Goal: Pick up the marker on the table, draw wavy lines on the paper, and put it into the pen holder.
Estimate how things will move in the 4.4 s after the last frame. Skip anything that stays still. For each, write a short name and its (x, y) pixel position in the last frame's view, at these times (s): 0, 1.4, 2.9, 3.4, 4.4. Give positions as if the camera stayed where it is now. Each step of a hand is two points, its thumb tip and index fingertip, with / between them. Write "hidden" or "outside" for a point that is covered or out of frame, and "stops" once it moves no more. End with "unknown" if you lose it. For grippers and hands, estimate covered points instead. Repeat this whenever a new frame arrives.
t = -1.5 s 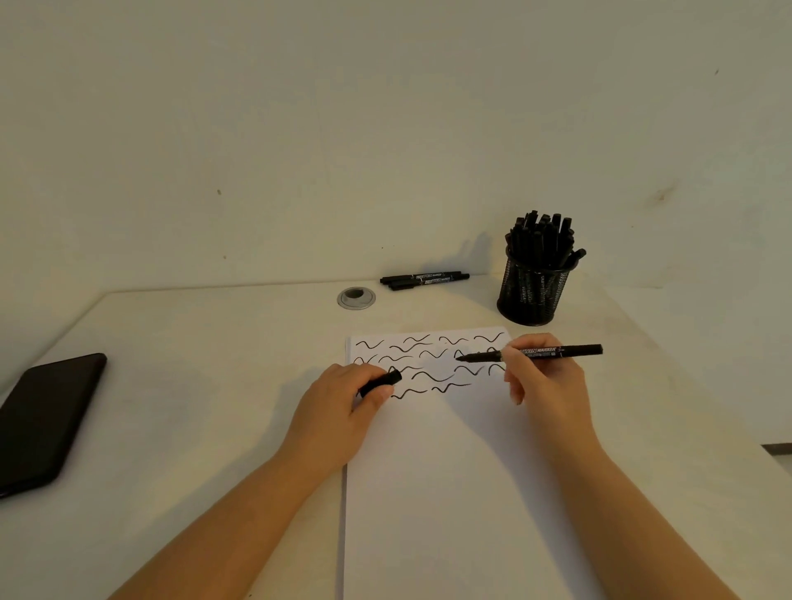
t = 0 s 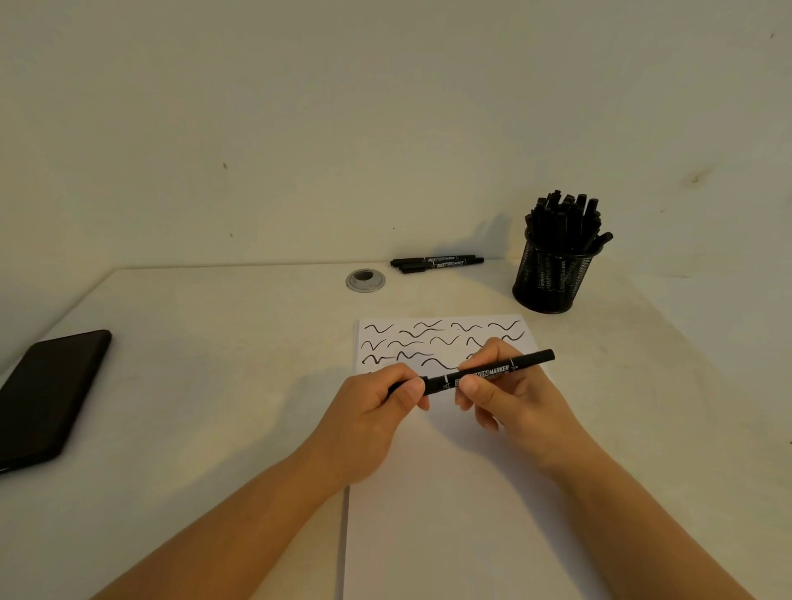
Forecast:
black marker: (473, 374) (622, 200) hidden hidden hidden
black marker: (442, 265) (442, 265) (483, 236) (508, 355) (561, 354)
left hand: (418, 380)/(426, 410) (421, 251)/(416, 252) (447, 270)/(450, 263) (461, 387)/(479, 402) (436, 373)/(436, 374)
right hand: (458, 379)/(461, 376) (609, 198)/(626, 187) (525, 260)/(521, 242) (483, 354)/(464, 366) (535, 354)/(536, 359)

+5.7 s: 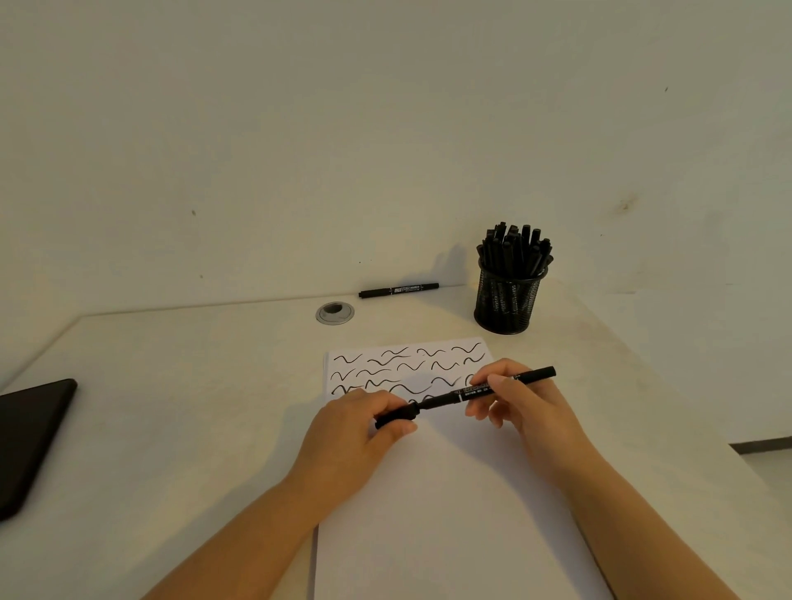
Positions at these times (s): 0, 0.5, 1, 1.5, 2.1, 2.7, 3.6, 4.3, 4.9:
black marker: (488, 388) (456, 401) (454, 411) (442, 413) (438, 359) (554, 219) hidden hidden hidden
black marker: (398, 291) (398, 291) (398, 291) (398, 291) (398, 291) (398, 291) (398, 291) (451, 344) (497, 349)
left hand: (412, 421)/(417, 412) (414, 414)/(411, 430) (412, 418)/(404, 445) (404, 409)/(411, 414) (420, 351)/(422, 340) (393, 293)/(387, 292) (375, 287)/(370, 288) (408, 377)/(412, 381) (367, 452)/(359, 468)
right hand: (485, 378)/(472, 389) (458, 403)/(461, 400) (457, 416)/(463, 413) (459, 421)/(456, 412) (430, 369)/(424, 355) (551, 206)/(561, 191) (521, 271)/(526, 236) (434, 347)/(419, 358) (472, 343)/(458, 362)

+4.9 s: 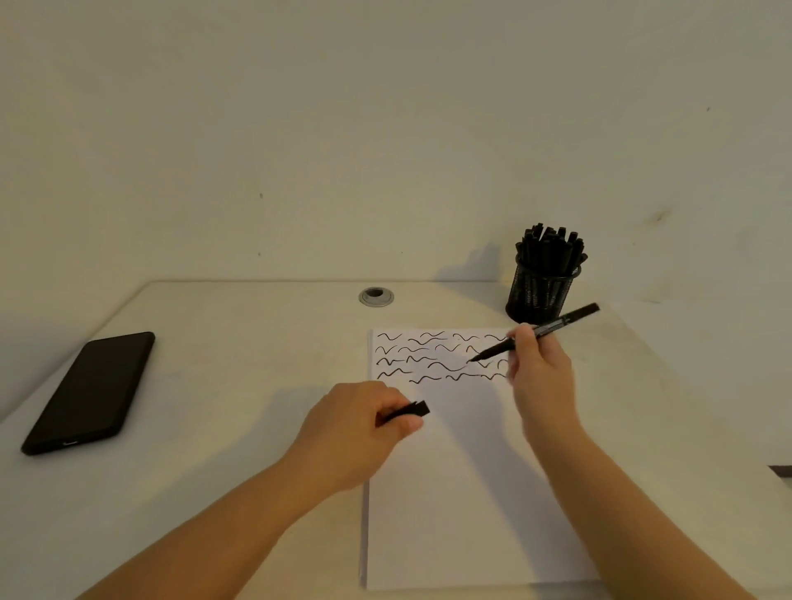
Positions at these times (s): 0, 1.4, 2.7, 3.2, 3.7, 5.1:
black marker: (535, 333) (475, 360) (432, 379) (429, 370) (474, 335) (580, 259)
left hand: (416, 410)/(409, 423) (379, 382)/(382, 380) (383, 375)/(391, 399) (388, 368)/(393, 389) (473, 323)/(469, 327) (555, 287)/(524, 251)
right hand: (513, 326)/(501, 341) (454, 360)/(454, 358) (425, 379)/(426, 379) (424, 370)/(425, 363) (473, 340)/(464, 337) (576, 259)/(581, 241)

